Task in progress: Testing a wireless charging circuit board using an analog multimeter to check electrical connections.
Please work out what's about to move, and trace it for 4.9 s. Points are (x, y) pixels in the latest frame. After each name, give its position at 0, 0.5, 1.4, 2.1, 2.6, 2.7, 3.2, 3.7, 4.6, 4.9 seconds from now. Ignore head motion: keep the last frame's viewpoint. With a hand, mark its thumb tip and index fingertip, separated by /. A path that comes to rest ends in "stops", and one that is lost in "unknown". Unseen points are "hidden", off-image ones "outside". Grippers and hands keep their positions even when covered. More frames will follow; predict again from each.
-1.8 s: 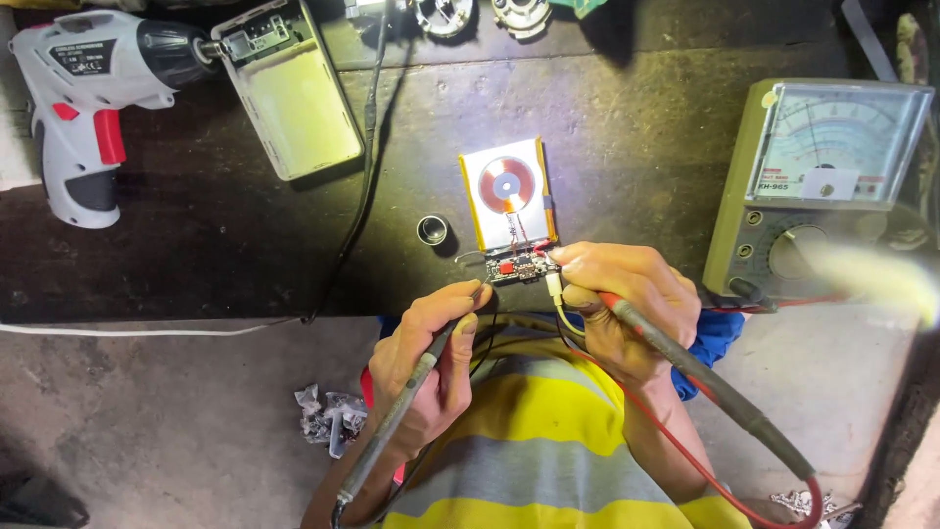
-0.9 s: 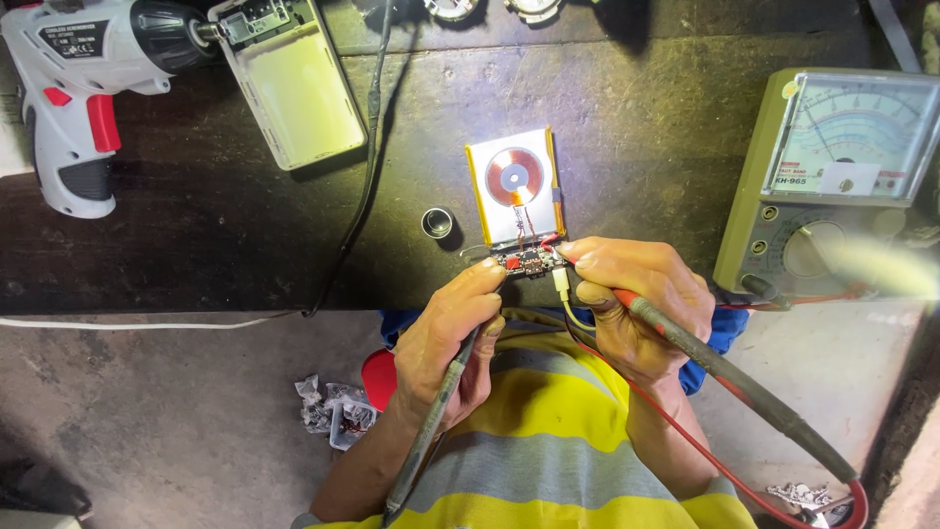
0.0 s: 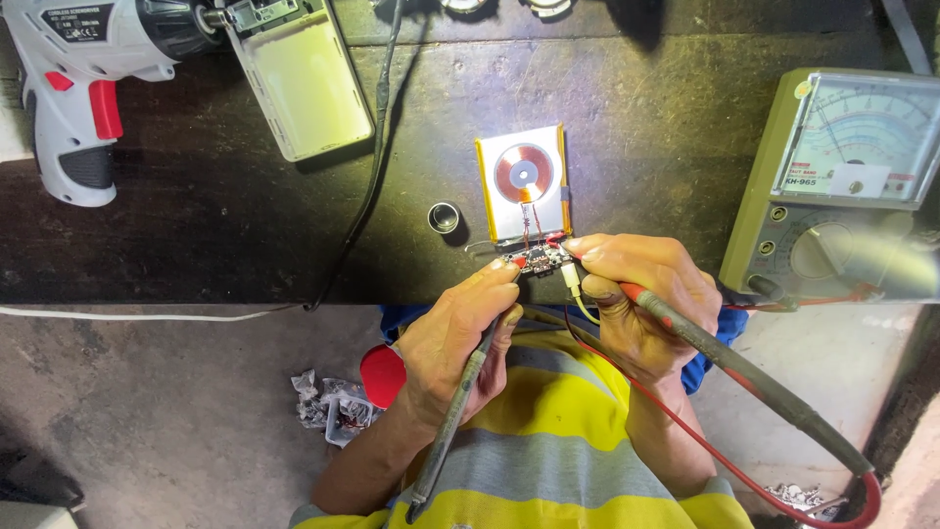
black multimeter probe: (455, 408) (474, 411) (483, 404) (479, 403) (479, 401) (480, 400) (486, 397) (468, 406) (436, 403) (453, 405)
red multimeter probe: (728, 361) (728, 363) (712, 362) (720, 364) (721, 363) (721, 363) (706, 366) (725, 366) (728, 359) (726, 358)
left hand: (522, 314)/(521, 291) (511, 318)/(521, 294) (526, 311)/(529, 291) (525, 310)/(534, 289) (527, 308)/(535, 285) (528, 307)/(535, 284) (536, 307)/(541, 286) (518, 312)/(526, 292) (504, 320)/(505, 297) (509, 321)/(516, 297)
right hand: (575, 286)/(583, 266) (598, 288)/(591, 268) (605, 279)/(592, 266) (595, 267)/(591, 263) (591, 265)/(591, 263) (592, 265)/(591, 263) (605, 274)/(590, 271) (592, 273)/(588, 266) (575, 283)/(584, 259) (591, 285)/(588, 262)

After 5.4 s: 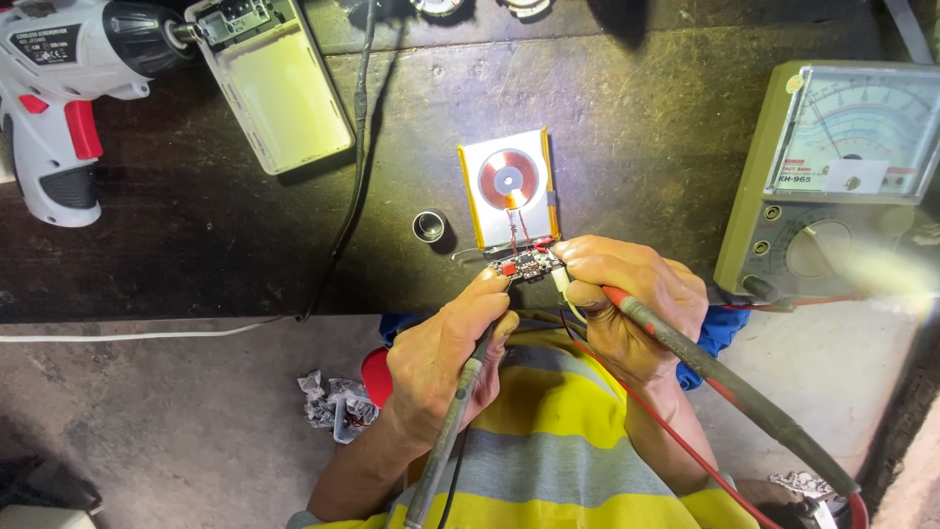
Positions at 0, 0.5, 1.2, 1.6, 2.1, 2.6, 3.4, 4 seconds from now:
black multimeter probe: (454, 417) (450, 416) (456, 396) (457, 400) (451, 412) (453, 412) (435, 412) (430, 410)
red multimeter probe: (712, 372) (708, 371) (687, 372) (687, 371) (705, 371) (710, 369) (718, 370) (708, 374)
right hand: (577, 287)/(573, 273) (576, 278)/(573, 271) (590, 271)/(578, 272) (588, 281)/(578, 270) (579, 261)/(577, 269) (576, 280)/(573, 273) (573, 287)/(577, 271) (564, 285)/(571, 274)

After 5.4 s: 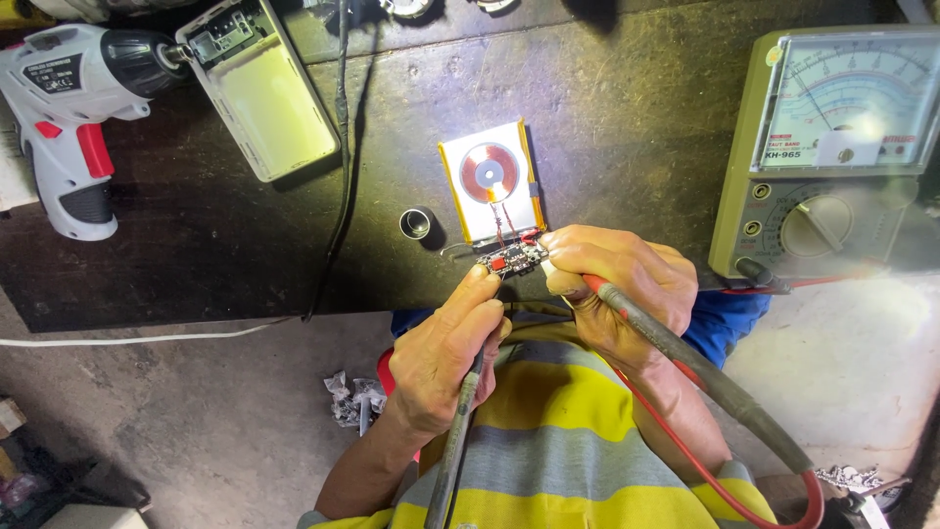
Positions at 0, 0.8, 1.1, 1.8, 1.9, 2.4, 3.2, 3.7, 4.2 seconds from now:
black multimeter probe: (463, 411) (470, 411) (480, 400) (459, 417) (462, 416) (491, 413) (507, 409) stops
red multimeter probe: (684, 357) (683, 355) (664, 357) (681, 352) (682, 352) (678, 358) stops
left hand: (504, 329)/(504, 307) (501, 324)/(506, 308) (502, 323)/(507, 308) (488, 321)/(497, 303) (486, 317)/(497, 303) (509, 314)/(508, 297) (511, 313)/(509, 294) (510, 313)/(510, 297) (515, 327)/(513, 295)
right hand: (542, 279)/(549, 266) (549, 273)/(553, 264) (564, 274)/(561, 264) (561, 257)/(558, 263) (562, 256)/(557, 263) (560, 276)/(559, 260) stops

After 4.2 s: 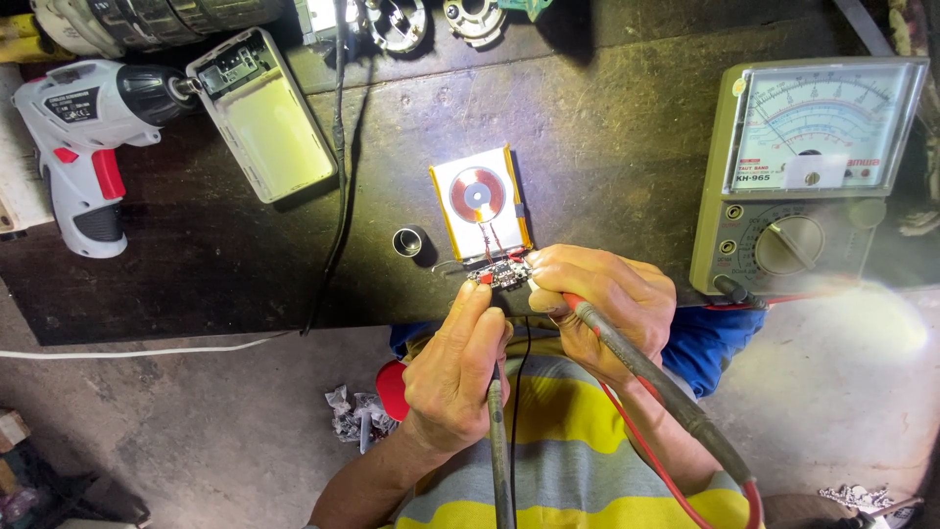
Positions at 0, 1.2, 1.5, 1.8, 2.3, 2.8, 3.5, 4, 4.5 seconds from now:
black multimeter probe: (496, 423) (492, 424) (483, 422) (486, 421) (503, 419) (508, 421) (517, 419) (514, 420) (503, 422)
red multimeter probe: (652, 376) (663, 362) (661, 362) (659, 360) (656, 363) (656, 363) (655, 362) (641, 361) (663, 356)
right hand: (540, 297)/(541, 279) (535, 293)/(540, 280) (535, 286)/(540, 280) (536, 281)/(539, 280) (539, 277)/(540, 279) (537, 282)/(539, 278) (541, 282)/(537, 279) (548, 287)/(544, 282) (536, 285)/(538, 284)

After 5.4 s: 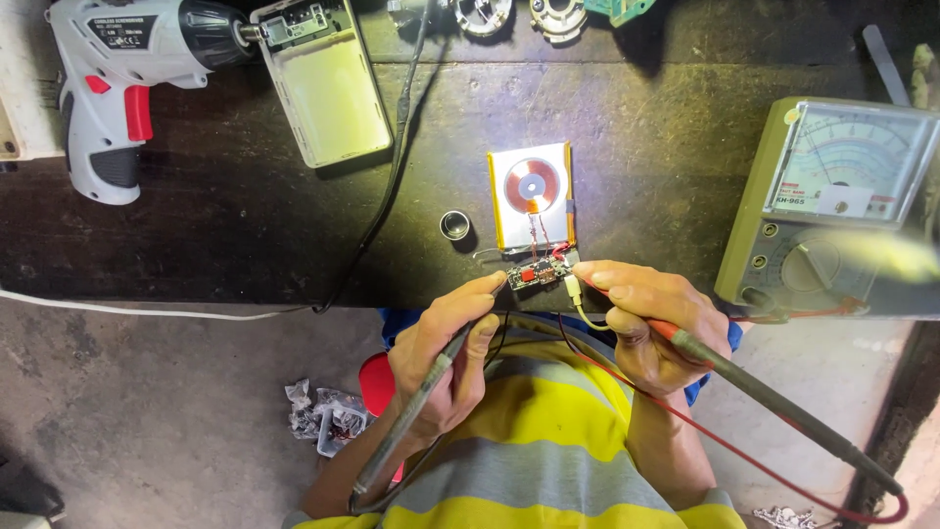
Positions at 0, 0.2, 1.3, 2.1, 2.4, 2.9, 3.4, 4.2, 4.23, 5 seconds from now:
black multimeter probe: (413, 404) (412, 407) (419, 395) (410, 387) stops
red multimeter probe: (752, 389) (708, 432) (672, 419) (672, 416) (670, 417) (664, 416) (664, 414) (658, 417) (656, 417) (641, 420)
right hand: (607, 326)/(608, 299) (595, 359)/(594, 333) (555, 332)/(558, 315) (553, 333)/(560, 316) (553, 332)/(560, 317) (552, 330)/(557, 317) (552, 329)/(559, 316) (551, 325)/(558, 315) (551, 324)/(557, 316) (556, 323)/(550, 318)

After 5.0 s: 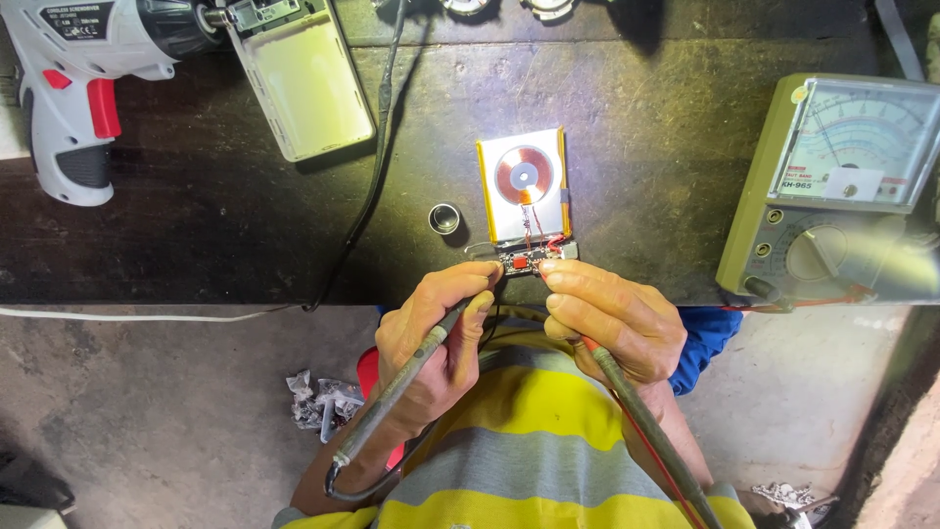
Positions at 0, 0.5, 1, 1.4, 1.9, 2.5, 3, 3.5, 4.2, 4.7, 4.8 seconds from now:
red multimeter probe: (640, 417) (633, 417) (656, 417) (658, 415) (662, 413) (654, 412) (635, 415) stops

